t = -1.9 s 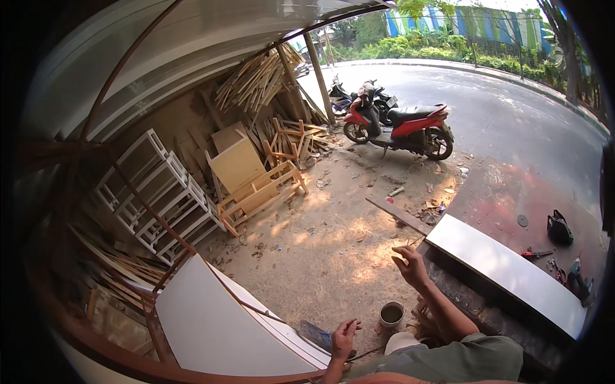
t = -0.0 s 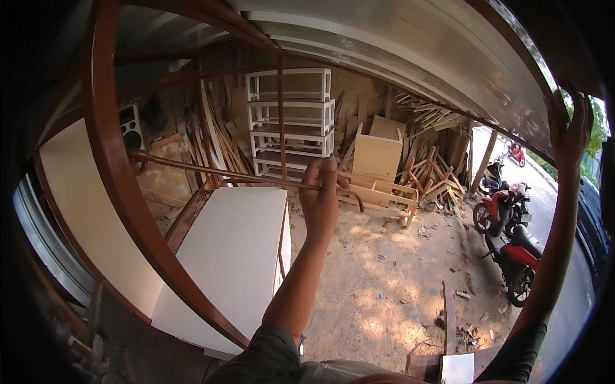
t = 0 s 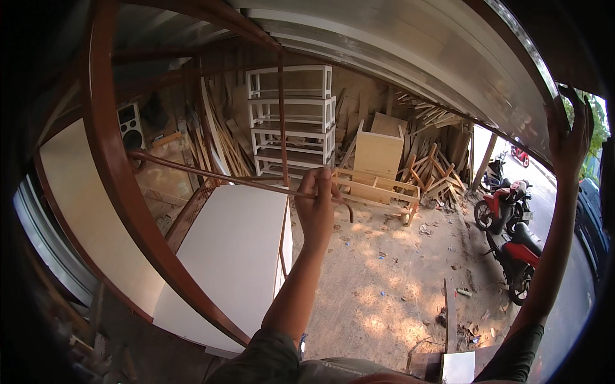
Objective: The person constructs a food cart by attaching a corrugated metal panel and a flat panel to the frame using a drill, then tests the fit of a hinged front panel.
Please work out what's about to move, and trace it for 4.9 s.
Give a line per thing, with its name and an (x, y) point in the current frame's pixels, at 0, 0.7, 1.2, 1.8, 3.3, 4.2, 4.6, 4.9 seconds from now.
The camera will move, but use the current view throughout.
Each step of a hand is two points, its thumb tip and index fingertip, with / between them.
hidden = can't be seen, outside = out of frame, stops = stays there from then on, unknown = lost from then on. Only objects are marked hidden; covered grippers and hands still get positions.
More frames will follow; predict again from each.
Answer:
corrugated metal panel: (413, 46) (268, 129) (221, 149) (203, 152) (239, 237) stops
brown hooked metal prop rod: (245, 182) (154, 206) (166, 237) hidden hidden hidden hidden hidden
left hand: (326, 171)/(335, 175) (234, 262)/(195, 254) (249, 329)/(227, 286) (255, 321)/(242, 308) (412, 282)/(410, 260) outside outside outside
right hand: (557, 108)/(569, 90) (361, 299)/(369, 261) (270, 315)/(284, 283) (248, 322)/(250, 289) (460, 365)/(470, 363) outside outside outside

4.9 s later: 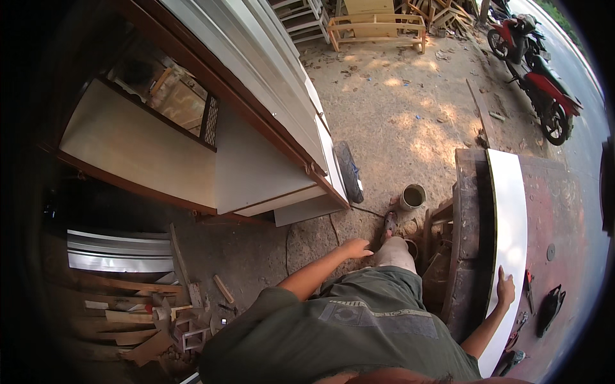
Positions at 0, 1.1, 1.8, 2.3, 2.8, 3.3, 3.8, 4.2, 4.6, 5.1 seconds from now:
corrugated metal panel: (259, 58) (259, 58) (259, 58) (243, 82) (249, 68) (167, 129) stops
teal cordless drill: (512, 361) (500, 356) (512, 368) (530, 255) (493, 145) (443, 88) (419, 78) (377, 58) (352, 53) (332, 41)
left hand: (372, 254)/(367, 246) (352, 252)/(347, 251) (347, 249)/(339, 248) (331, 177)/(330, 185) (328, 185)/(323, 192) (356, 185)/(353, 195) (369, 113)/(368, 120) (335, 94)/(338, 102) (320, 65)/(324, 70) (293, 49)/(293, 56)
right hand: (501, 268)/(512, 276) (511, 353)/(519, 354) (523, 356)/(528, 354) (517, 205)/(521, 198) (449, 82)/(451, 76) (426, 34)/(425, 33) (398, 29)/(399, 27) (358, 20)/(355, 16) (340, 21)/(333, 17) (320, 14)/(314, 11)

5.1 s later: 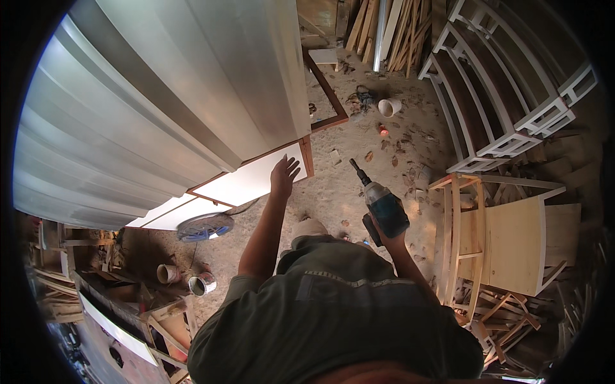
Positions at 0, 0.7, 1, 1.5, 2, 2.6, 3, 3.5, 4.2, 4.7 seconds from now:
teal cordless drill: (384, 211) (361, 184) (366, 182) (365, 181) (351, 187) (339, 191) (336, 192) (338, 195) (342, 199) (358, 197)
left hand: (284, 158)/(288, 156) (273, 153)/(278, 147) (268, 155)/(272, 151) (268, 159)/(271, 156) (272, 163)/(274, 159) (273, 166)/(275, 162) (273, 167)/(275, 164) (272, 168)/(275, 166) (273, 167)/(276, 164) (277, 157)/(291, 157)
right hand: (369, 216)/(383, 198) (344, 181)/(347, 168) (350, 183)/(354, 172) (354, 187)/(359, 174) (343, 191)/(351, 174) (332, 191)/(339, 178) (331, 193)/(337, 179) (329, 198)/(340, 179) (336, 204)/(344, 182) (349, 198)/(358, 178)

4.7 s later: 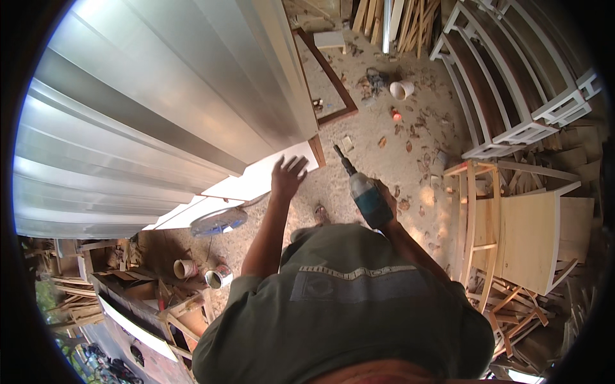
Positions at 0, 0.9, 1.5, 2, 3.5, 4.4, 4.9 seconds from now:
teal cordless drill: (369, 200) (453, 42) hidden hidden hidden hidden hidden
left hand: (283, 157)/(298, 155) (271, 59)/(295, 49) unknown
right hand: (360, 201)/(369, 180) (412, 55)/(437, 15) unknown

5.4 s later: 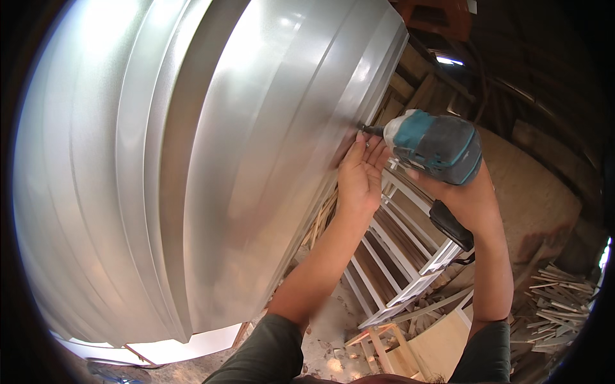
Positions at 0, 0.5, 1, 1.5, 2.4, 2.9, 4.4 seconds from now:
corrugated metal panel: (178, 173) (178, 173) (178, 173) (178, 173) (178, 173) (178, 173) (53, 252)
teal cordless drill: (434, 154) (431, 189) (429, 192) (456, 158) (450, 160) (421, 185) (385, 263)
left hand: (356, 136)/(367, 134) (360, 135)/(374, 131) (362, 136)/(377, 131) (363, 135)/(379, 133) (362, 138)/(377, 134) (367, 185)/(379, 181) (174, 179)/(182, 174)
right hand: (418, 173)/(428, 149) (407, 188)/(412, 183) (400, 191)/(409, 179) (430, 177)/(438, 159) (439, 185)/(451, 158) (419, 226)/(429, 179) (370, 281)/(377, 250)

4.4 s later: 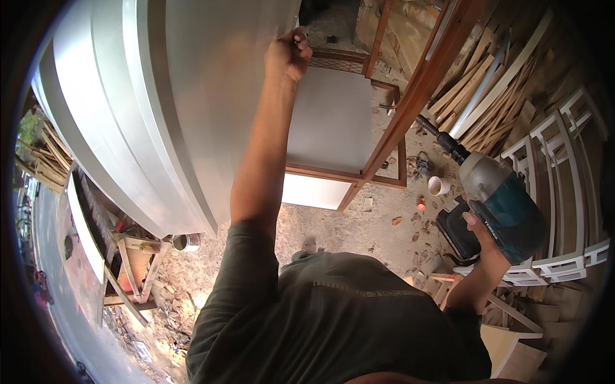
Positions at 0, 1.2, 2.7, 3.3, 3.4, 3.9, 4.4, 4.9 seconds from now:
corrugated metal panel: (159, 96) (161, 122) (161, 122) (161, 122) (161, 122) (161, 122) (161, 122) (150, 119)
teal cordless drill: (495, 206) (432, 259) (188, 250) (144, 242) (136, 238) (111, 221) (106, 203) (108, 186)
left hand: (290, 30)/(300, 25) (310, 210)/(315, 210) (152, 242)/(159, 243) (144, 234)/(149, 238) (144, 232)/(148, 235) (143, 211)/(146, 209) (123, 155)/(125, 147) (123, 142)/(126, 138)
right hand: (466, 215)/(497, 183) (413, 269)/(425, 256) (186, 263)/(187, 248) (142, 250)/(140, 233) (133, 247)/(132, 230) (109, 225)/(112, 207) (106, 201)/(112, 188) (106, 187)/(114, 181)

